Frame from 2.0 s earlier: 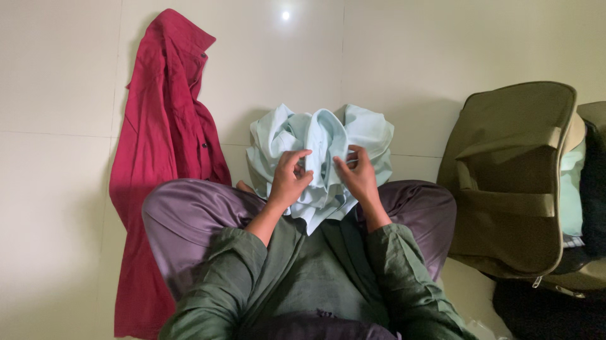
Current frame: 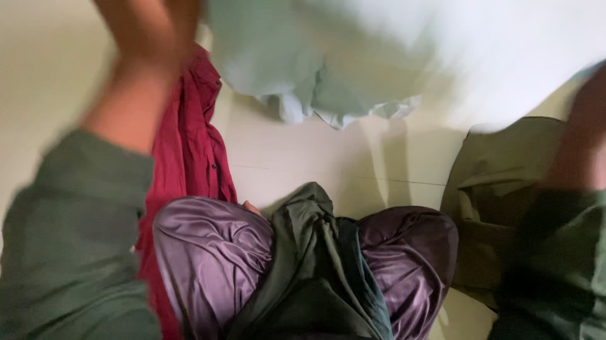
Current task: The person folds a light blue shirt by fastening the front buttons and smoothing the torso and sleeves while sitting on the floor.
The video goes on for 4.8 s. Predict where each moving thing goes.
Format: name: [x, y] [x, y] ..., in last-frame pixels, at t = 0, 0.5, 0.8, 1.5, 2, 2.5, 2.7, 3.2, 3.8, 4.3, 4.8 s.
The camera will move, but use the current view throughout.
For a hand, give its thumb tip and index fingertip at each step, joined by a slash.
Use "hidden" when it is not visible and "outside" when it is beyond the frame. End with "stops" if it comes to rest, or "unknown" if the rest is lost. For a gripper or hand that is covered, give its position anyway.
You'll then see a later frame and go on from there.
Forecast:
light blue shirt: [360, 52] [320, 174] [355, 80] [345, 100] [333, 105] [324, 107] [324, 102] [323, 105] [318, 98] stops
right hand: [494, 89]/[494, 83] [405, 233]/[411, 226] [504, 48]/[518, 42] [297, 240]/[292, 204] [300, 266]/[285, 244] [365, 202]/[361, 192] [359, 191]/[356, 186] [363, 188]/[365, 185] [397, 187]/[405, 183] [380, 136]/[375, 128] [400, 133]/[410, 120]

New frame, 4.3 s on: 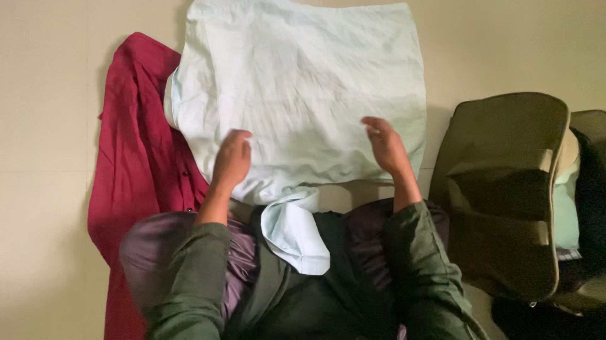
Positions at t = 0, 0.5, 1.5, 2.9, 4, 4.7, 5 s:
left hand: [248, 145]/[250, 138] [220, 131]/[196, 113] stops
right hand: [369, 136]/[364, 126] [389, 127]/[400, 112] [405, 128]/[409, 120] [335, 133]/[335, 111] [395, 115]/[412, 103] [298, 114]/[304, 89] [362, 101]/[372, 81]

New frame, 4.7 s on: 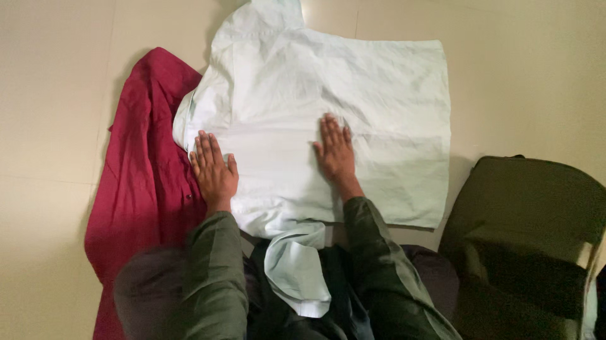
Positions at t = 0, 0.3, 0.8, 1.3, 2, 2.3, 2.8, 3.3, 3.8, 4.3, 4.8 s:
left hand: [231, 154]/[209, 134] [231, 154]/[209, 134] [230, 153]/[208, 133] [230, 152]/[208, 132] [231, 154]/[208, 134] [234, 151]/[211, 130] [328, 175]/[318, 148] [264, 163]/[242, 141] [245, 161]/[217, 140] stops
right hand: [314, 143]/[323, 120] [380, 137]/[393, 119] [417, 145]/[439, 133] [271, 169]/[276, 145] [397, 170]/[413, 155] [397, 171]/[413, 156] [398, 169]/[414, 155] [398, 169]/[414, 155] [399, 169]/[416, 155] [333, 151]/[347, 130] [288, 168]/[291, 144]

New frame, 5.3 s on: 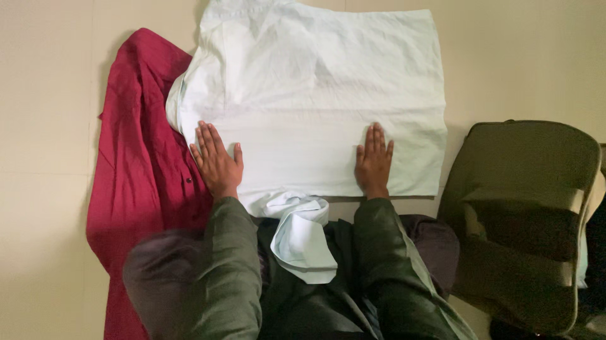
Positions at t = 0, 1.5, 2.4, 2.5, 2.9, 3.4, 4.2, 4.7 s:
light blue shirt: [312, 108] [312, 107] [314, 105] [315, 104] [317, 109] [320, 119] [321, 116] [318, 121]
left hand: [238, 143]/[208, 124] [239, 141]/[209, 121] [240, 139]/[210, 119] [240, 138]/[209, 118] [238, 140]/[215, 126] [202, 102]/[198, 105] [177, 87]/[168, 82] [302, 149]/[290, 121]
right hand: [360, 145]/[371, 126] [362, 131]/[372, 112] [418, 132]/[439, 120] [407, 131]/[426, 116] [372, 144]/[387, 125] [396, 128]/[396, 131] [417, 114]/[426, 98] [416, 114]/[425, 101]

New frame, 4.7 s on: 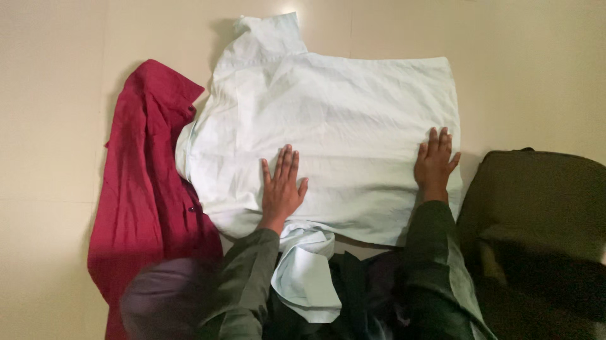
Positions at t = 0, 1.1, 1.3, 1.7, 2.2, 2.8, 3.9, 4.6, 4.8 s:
light blue shirt: [324, 149] [315, 164] [316, 164] [318, 161] [315, 162] [323, 151] [323, 156] [323, 149] [322, 149]
left hand: [307, 178]/[295, 150] [303, 182]/[295, 160] [303, 177]/[295, 158] [303, 178]/[293, 156] [303, 177]/[293, 150] [305, 177]/[294, 150] [305, 176]/[295, 150] [245, 72]/[233, 60] [242, 76]/[227, 56]
right hand: [424, 142]/[433, 128] [293, 179]/[284, 164] [306, 156]/[304, 150] [316, 88]/[320, 84] outside [420, 88]/[428, 67] [312, 139]/[317, 117] stops

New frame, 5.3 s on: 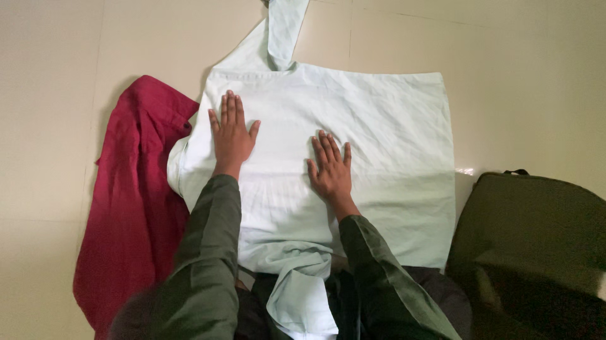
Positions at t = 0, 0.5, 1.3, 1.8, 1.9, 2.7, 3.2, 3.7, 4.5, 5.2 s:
right hand: [310, 161]/[315, 137] [305, 149]/[309, 130] [334, 118]/[350, 95] [415, 121]/[436, 104] [427, 124]/[448, 108] [276, 123]/[282, 95] [377, 99]/[394, 79] [436, 106]/[457, 92] [288, 130]/[301, 103] [409, 129]/[431, 112]

